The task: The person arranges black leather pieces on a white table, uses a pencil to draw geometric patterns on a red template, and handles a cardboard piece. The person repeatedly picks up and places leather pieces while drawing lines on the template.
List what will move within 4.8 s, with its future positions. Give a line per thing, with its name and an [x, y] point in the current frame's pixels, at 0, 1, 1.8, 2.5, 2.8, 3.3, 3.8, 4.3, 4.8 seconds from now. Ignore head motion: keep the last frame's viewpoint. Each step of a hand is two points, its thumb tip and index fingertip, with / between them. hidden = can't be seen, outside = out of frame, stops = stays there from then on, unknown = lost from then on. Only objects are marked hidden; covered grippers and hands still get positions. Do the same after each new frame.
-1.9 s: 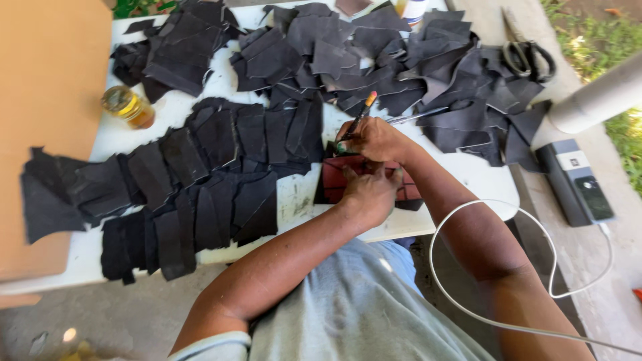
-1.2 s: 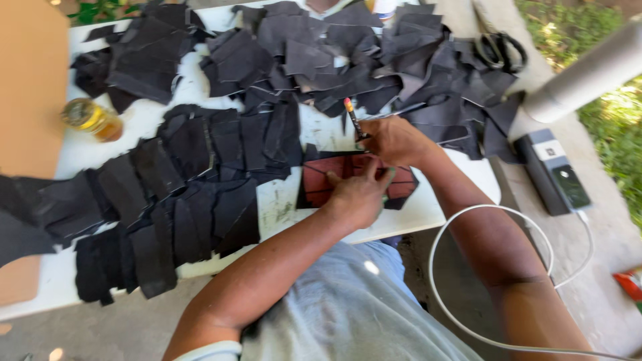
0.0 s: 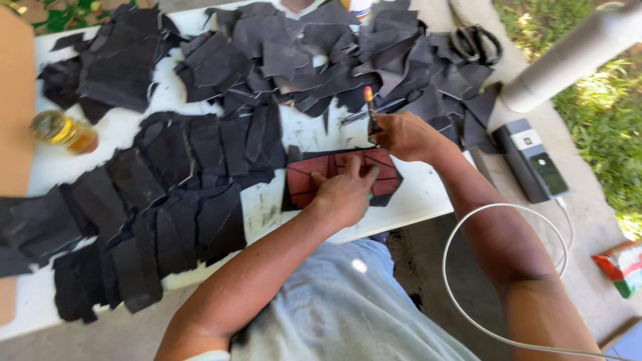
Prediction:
black pencil with eraser: [372, 113] [421, 119] [417, 149] [429, 161] [425, 167] [438, 165] [416, 169] [398, 170] [380, 177]
left hand: [355, 198]/[370, 167] [371, 188]/[376, 164] [367, 185]/[376, 161] [366, 187]/[377, 160] [369, 187]/[377, 162] [365, 182]/[378, 158] [362, 182]/[375, 163] [350, 180]/[366, 169] [322, 188]/[368, 175]
right hand: [374, 139]/[376, 134] [402, 139]/[401, 136] [405, 165]/[403, 158] [410, 181]/[408, 175] [410, 186]/[408, 180] [413, 186]/[412, 179] [399, 189]/[394, 180] [377, 192]/[373, 185] [359, 199]/[356, 192]

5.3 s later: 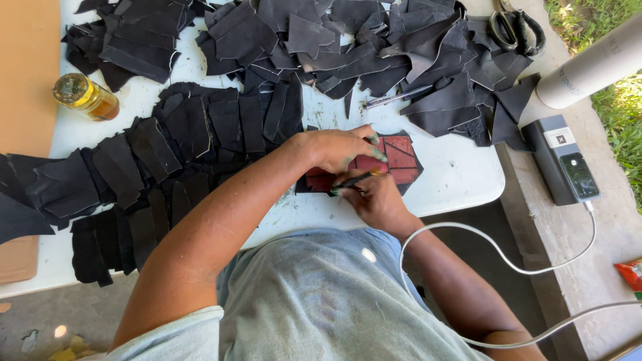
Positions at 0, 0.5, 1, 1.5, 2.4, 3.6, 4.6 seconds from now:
black pencil with eraser: [357, 179] [341, 193] [359, 128] [312, 150] [315, 158] [319, 155] [318, 104]
left hand: [340, 170]/[383, 160] [337, 168]/[386, 162] [380, 195]/[379, 179] [389, 217]/[385, 206] [392, 219]/[382, 209] [394, 218]/[383, 208] [374, 191]/[379, 181]
right hand: [347, 192]/[344, 185] [327, 200]/[320, 191] [344, 158]/[341, 152] [311, 175]/[312, 170] [315, 182]/[321, 177] [314, 180]/[318, 176] [312, 133]/[311, 129]

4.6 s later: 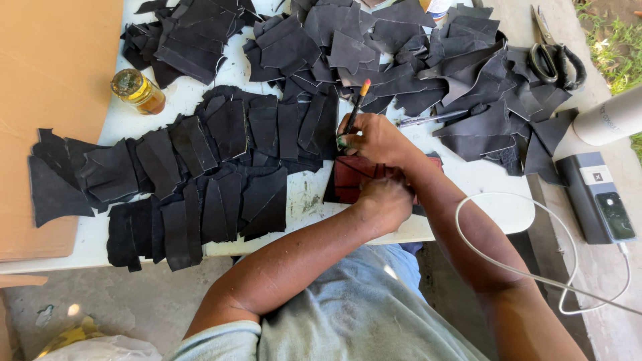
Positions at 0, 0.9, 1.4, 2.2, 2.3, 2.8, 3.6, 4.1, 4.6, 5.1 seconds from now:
black pencil with eraser: [354, 112] [474, 132] [464, 150] [555, 93] [598, 94] [501, 104] [481, 134] [457, 179] [434, 189] [421, 160]
black leather patchwork panel: [385, 182] [385, 182] [385, 182] [584, 88] [590, 92] [410, 104] [392, 131] [376, 33] outside outside
left hand: [400, 204]/[405, 195] [406, 189]/[424, 168] [391, 210]/[411, 161] [385, 216]/[405, 167] [425, 211]/[440, 145] [361, 111]/[354, 96] [348, 132]/[352, 110] [326, 39]/[332, 18] outside outside
right hand: [346, 140]/[344, 137] [454, 145]/[453, 144] [464, 167]/[453, 148] [542, 129]/[554, 118] [550, 133]/[562, 120] [506, 136]/[484, 123] [446, 158]/[451, 141] [461, 181]/[467, 187] [443, 190]/[454, 187] [426, 163]/[435, 161]

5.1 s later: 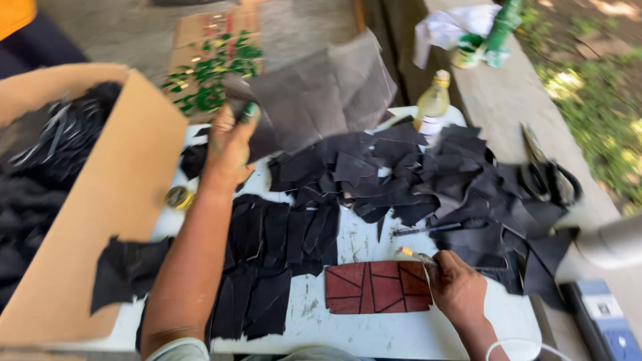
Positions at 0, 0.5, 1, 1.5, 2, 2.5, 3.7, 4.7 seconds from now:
black leather patchwork panel: [311, 98] [197, 105] [215, 109] [222, 154] stops
left hand: [258, 112]/[257, 103] [163, 137]/[158, 139] [189, 138]/[171, 135] [257, 187]/[228, 163] [316, 201]/[308, 178] [386, 262]/[382, 238] [344, 213]/[346, 169] [327, 195]/[322, 185]
right hand: [428, 263]/[436, 261] [440, 278]/[434, 256] [429, 290]/[429, 259] [548, 295]/[585, 276] outside outside/[491, 349] [359, 261]/[357, 204] [324, 226]/[329, 182]

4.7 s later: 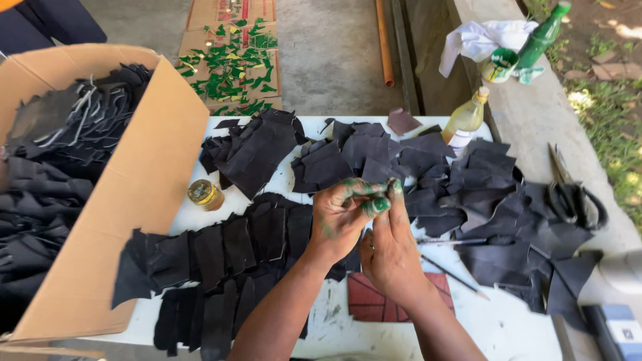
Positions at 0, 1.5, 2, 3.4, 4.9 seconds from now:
red template with black geometric lines: [399, 298] [399, 298] [399, 298] [392, 287] [396, 282]
left hand: [381, 205]/[377, 195] [488, 348]/[493, 325] [486, 349]/[483, 338] [327, 297]/[326, 268] [368, 310]/[367, 284]
right hand: [370, 235]/[384, 192] outside/[488, 335] outside/[479, 340] [410, 271]/[407, 265] [419, 264]/[425, 251]

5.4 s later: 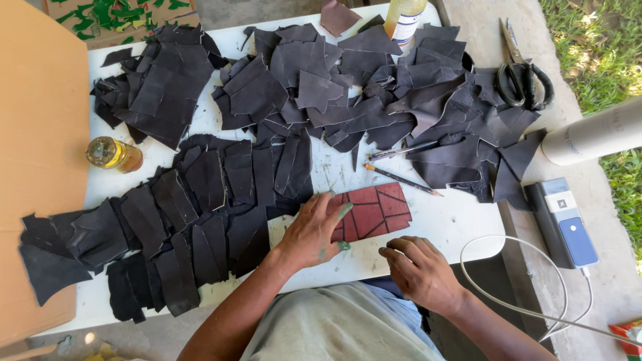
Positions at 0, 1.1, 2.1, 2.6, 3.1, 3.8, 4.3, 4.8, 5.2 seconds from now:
left hand: [338, 245]/[346, 203] [338, 245]/[350, 211] [333, 259]/[351, 216] [332, 248]/[348, 222] [327, 206]/[344, 210] [319, 205]/[335, 210] [317, 215]/[321, 212] [317, 231]/[316, 225] [314, 233]/[313, 222]
right hand: [391, 263]/[382, 251] [368, 199]/[368, 181] [337, 162]/[339, 143] [352, 175]/[370, 185] [346, 230]/[339, 206] [336, 239]/[327, 204] [337, 247]/[325, 214] [347, 234]/[330, 215] [401, 198]/[398, 181]

